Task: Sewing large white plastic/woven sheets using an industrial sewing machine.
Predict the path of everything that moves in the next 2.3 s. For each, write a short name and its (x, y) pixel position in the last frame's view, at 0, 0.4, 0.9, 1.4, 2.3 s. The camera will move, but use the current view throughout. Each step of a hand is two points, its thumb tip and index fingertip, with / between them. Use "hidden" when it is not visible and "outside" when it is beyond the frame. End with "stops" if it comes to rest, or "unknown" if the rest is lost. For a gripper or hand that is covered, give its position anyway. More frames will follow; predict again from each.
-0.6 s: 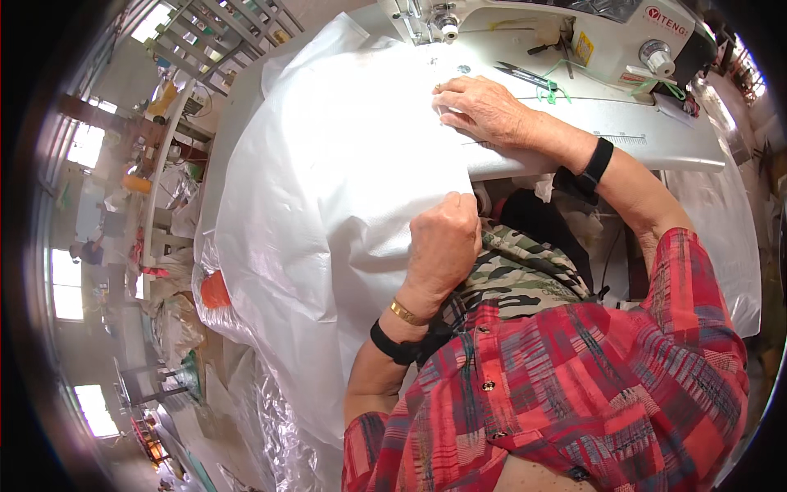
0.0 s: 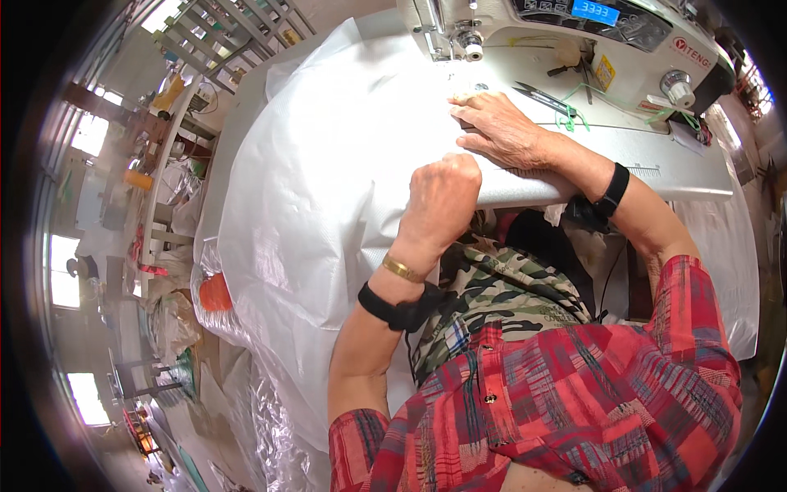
large white plastic sheet: (332, 197) (324, 183) (321, 183) (317, 177) (314, 167)
left hand: (459, 177)/(459, 178) (452, 123)/(449, 126) (449, 152)/(450, 143) (447, 120)/(444, 119) (448, 112)/(443, 111)
right hand: (463, 141)/(457, 115) (465, 123)/(458, 112) (464, 117)/(458, 109) stops

